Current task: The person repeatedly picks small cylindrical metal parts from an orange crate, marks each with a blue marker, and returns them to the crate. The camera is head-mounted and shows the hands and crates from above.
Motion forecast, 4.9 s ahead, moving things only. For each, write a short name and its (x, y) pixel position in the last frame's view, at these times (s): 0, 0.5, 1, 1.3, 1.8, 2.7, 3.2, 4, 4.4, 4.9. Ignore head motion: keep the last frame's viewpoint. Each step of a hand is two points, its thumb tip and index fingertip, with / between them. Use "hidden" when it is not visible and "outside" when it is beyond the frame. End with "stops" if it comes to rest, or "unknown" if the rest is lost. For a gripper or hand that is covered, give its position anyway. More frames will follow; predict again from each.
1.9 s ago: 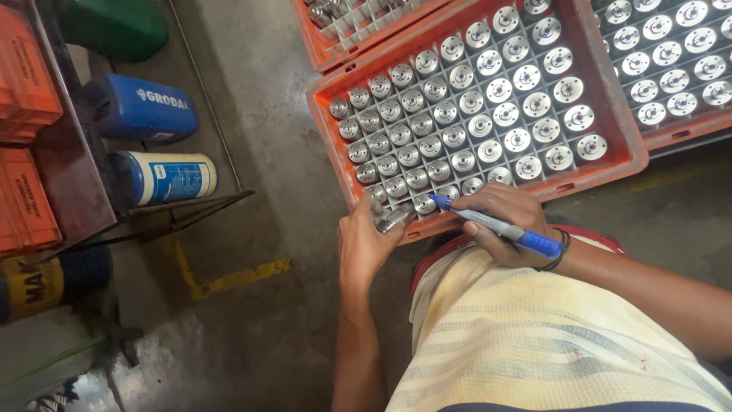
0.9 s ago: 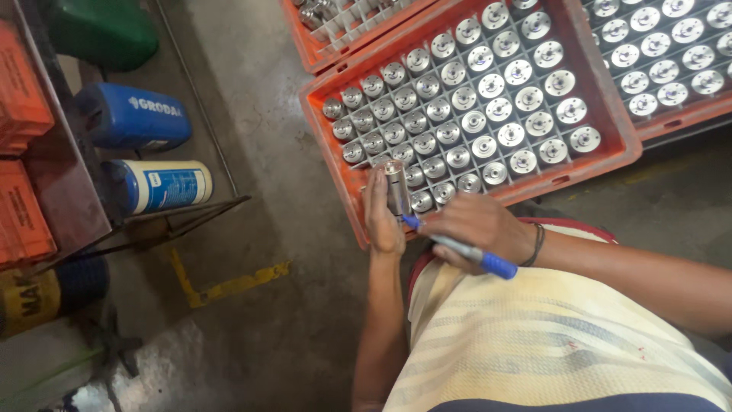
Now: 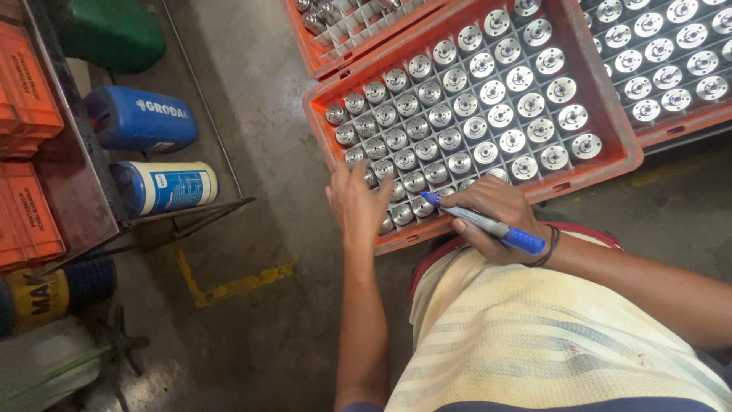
blue and grey marker: (484, 222) (464, 251) (472, 237) (483, 224) (501, 215) (497, 221) (520, 204) (548, 208) (517, 217) (514, 228)
steel cylindrical part: hidden (384, 185) (401, 194) (372, 179) hidden hidden hidden hidden hidden hidden
steel cylindrical part: hidden hidden hidden hidden (398, 163) (422, 184) (405, 163) hidden hidden hidden
steel cylindrical part: hidden hidden hidden hidden hidden hidden hidden (414, 151) (444, 173) (441, 173)
left hand: (390, 177)/(366, 160) (363, 166)/(381, 158) (400, 174)/(397, 164) (391, 168)/(380, 164) (413, 165)/(388, 153) (417, 167)/(418, 161) (419, 166)/(403, 148) (423, 153)/(398, 143) (424, 149)/(436, 137) (436, 158)/(442, 148)
right hand: (457, 221)/(446, 202) (441, 242)/(431, 226) (447, 230)/(439, 218) (453, 223)/(446, 207) (473, 211)/(466, 193) (465, 222)/(456, 207) (492, 198)/(485, 180) (518, 201)/(511, 182) (487, 221)/(480, 203) (489, 224)/(480, 204)

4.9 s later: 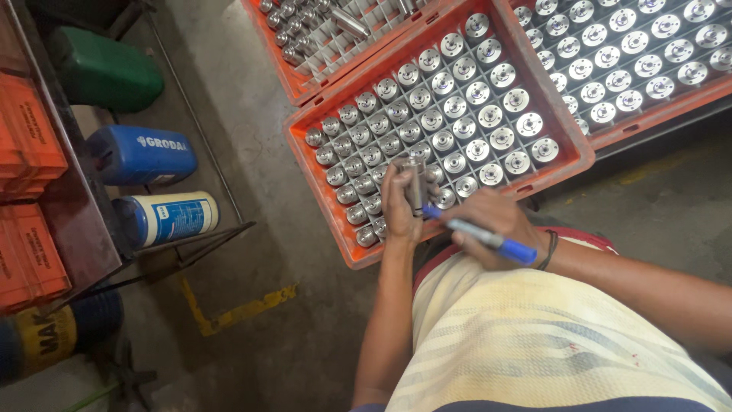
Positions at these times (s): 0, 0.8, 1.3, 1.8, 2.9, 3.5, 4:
blue and grey marker: (480, 233) (511, 211) (505, 215) (512, 209) (485, 225) (493, 210) (509, 203)
steel cylindrical part: hidden (402, 156) (429, 176) (414, 160) hidden hidden hidden
steel cylindrical part: hidden hidden hidden hidden (410, 161) (425, 172) (409, 136)
left hand: (408, 172)/(414, 163) (406, 158)/(389, 144) (409, 152)/(426, 147) (427, 159)/(408, 148) (392, 141)/(415, 134) (424, 153)/(427, 147) (423, 134)/(408, 120)
right hand: (458, 232)/(448, 214) (481, 210)/(474, 194) (472, 216)/(465, 199) (482, 207)/(476, 189) (465, 217)/(457, 202) (465, 213)/(459, 198) (481, 200)/(476, 182)

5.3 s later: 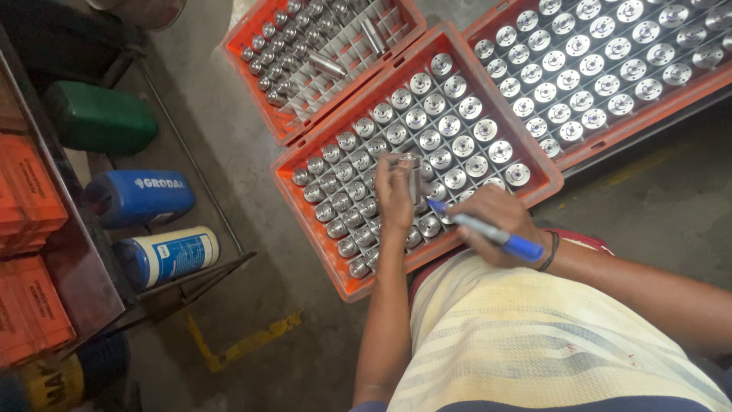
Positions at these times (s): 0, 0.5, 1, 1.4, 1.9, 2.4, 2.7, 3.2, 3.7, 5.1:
blue and grey marker: (486, 229) (492, 208) (486, 202) (464, 214) (474, 195) (476, 189) (472, 194) (463, 195) (473, 186) (458, 196)
steel cylindrical part: (411, 181) (403, 154) hidden hidden hidden hidden hidden hidden hidden hidden
steel cylindrical part: (376, 147) (375, 143) (373, 139) (403, 165) (390, 140) (393, 134) (395, 130) hidden hidden hidden
steel cylindrical part: (364, 127) (364, 127) (364, 127) (364, 127) (364, 126) (364, 124) (357, 128) (400, 162) (382, 124) (388, 172)
left hand: (407, 158)/(410, 157) (415, 152)/(397, 139) (369, 136)/(360, 124) (383, 144)/(400, 128) (402, 134)/(392, 135) (403, 119)/(378, 122) (333, 126)/(343, 109) (403, 139)/(401, 134) (405, 127)/(372, 107) (389, 161)/(388, 152)
right hand: (461, 225)/(455, 209) (466, 205)/(459, 190) (457, 201)/(448, 186) (442, 206)/(433, 192) (447, 196)/(440, 180) (452, 188)/(445, 172) (447, 192)/(438, 177) (437, 200)/(432, 188) (447, 185)/(440, 169) (427, 202)/(418, 190)

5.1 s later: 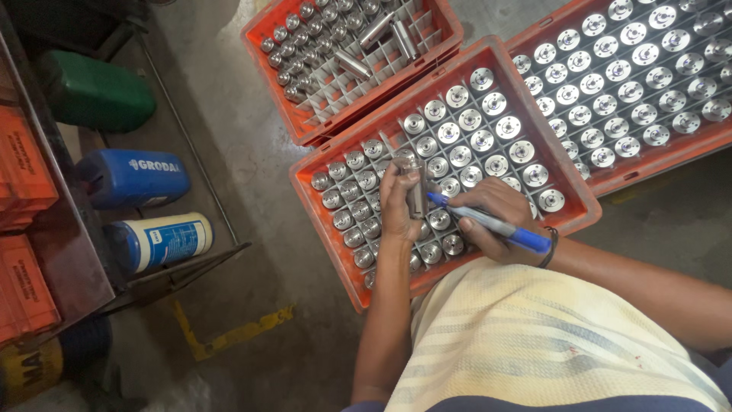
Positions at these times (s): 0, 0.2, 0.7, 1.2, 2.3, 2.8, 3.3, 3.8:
blue and grey marker: (489, 222) (486, 223) (488, 215) (470, 213) (482, 213) (466, 223) (468, 234) (486, 211)
steel cylindrical part: (412, 187) (398, 170) (395, 135) stops
steel cylindrical part: (373, 149) (373, 149) (373, 149) (400, 180) (376, 145) stops
steel cylindrical part: hidden hidden hidden hidden (371, 171) (404, 185) (405, 188) (386, 166)
left hand: (415, 176)/(412, 165) (404, 156)/(401, 153) (388, 155)/(363, 149) (379, 161)/(403, 153) (401, 174)/(375, 165) (387, 161)/(404, 154) (399, 167)/(402, 161) (405, 163)/(388, 147)
right hand: (457, 225)/(449, 212) (458, 223)/(451, 212) (463, 215)/(456, 200) (441, 215)/(434, 204) (455, 213)/(448, 198) (443, 227)/(433, 213) (445, 231)/(437, 218) (460, 209)/(453, 194)

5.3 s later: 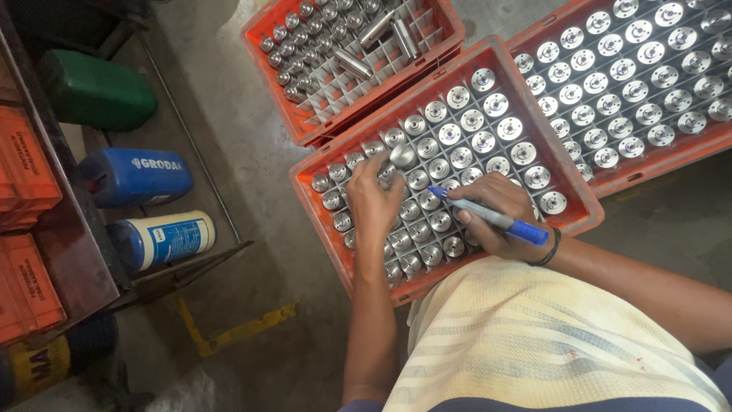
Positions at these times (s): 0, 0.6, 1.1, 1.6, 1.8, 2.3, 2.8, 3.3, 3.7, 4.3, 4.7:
blue and grey marker: (488, 214) (482, 225) (466, 236) (480, 228) (481, 225) (457, 262) (460, 251) (467, 231) (468, 228) (472, 223) (473, 223)
steel cylindrical part: hidden (375, 192) (399, 201) (396, 199) hidden hidden hidden hidden hidden hidden hidden
steel cylindrical part: hidden hidden hidden hidden hidden (370, 209) (389, 211) (373, 203) hidden hidden hidden
left hand: (396, 175)/(385, 154) (364, 196)/(363, 172) (401, 180)/(397, 169) (409, 212)/(388, 187) (397, 212)/(368, 199) (339, 196)/(366, 183) (391, 194)/(383, 184) (380, 211)/(360, 190) (376, 201)/(357, 202) (390, 194)/(361, 178) (376, 181)/(352, 170)
right hand: (462, 210)/(455, 196) (451, 224)/(444, 212) (441, 238)/(434, 227) (454, 223)/(445, 208) (453, 222)/(444, 207) (432, 252)/(422, 243) (432, 245)/(425, 236) (442, 233)/(431, 216) (442, 228)/(431, 212) (445, 226)/(436, 211) (446, 225)/(437, 210)

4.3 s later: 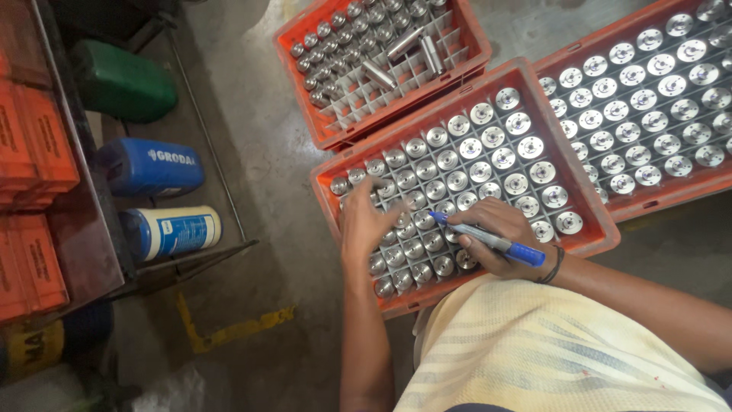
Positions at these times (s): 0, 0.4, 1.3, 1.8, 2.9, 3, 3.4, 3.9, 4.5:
blue and grey marker: (487, 237) (489, 237) (482, 243) (484, 241) (465, 264) (479, 241) (472, 249) (477, 239) (457, 265)
steel cylindrical part: hidden (372, 195) (409, 206) (380, 193) hidden hidden hidden hidden hidden
steel cylindrical part: (375, 167) (375, 167) (375, 167) (375, 167) (405, 207) (408, 209) (389, 199) (376, 167) (376, 167)
steel cylindrical part: (357, 176) (357, 176) (357, 176) (357, 176) (357, 176) (357, 176) (357, 176) (356, 178) (403, 206)
left hand: (406, 203)/(379, 185) (393, 190)/(371, 177) (385, 190)/(404, 180) (393, 191)/(376, 184) (380, 188)/(404, 183) (390, 187)/(405, 181) (390, 179)/(391, 177) (369, 183)/(350, 173) (379, 190)/(400, 182)
right hand: (460, 238)/(453, 222) (461, 237)/(454, 221) (452, 248)/(444, 238) (455, 241)/(448, 227) (442, 253)/(436, 244) (445, 247)/(440, 236) (447, 248)/(441, 236) (453, 237)/(445, 223) (434, 255)/(428, 245)

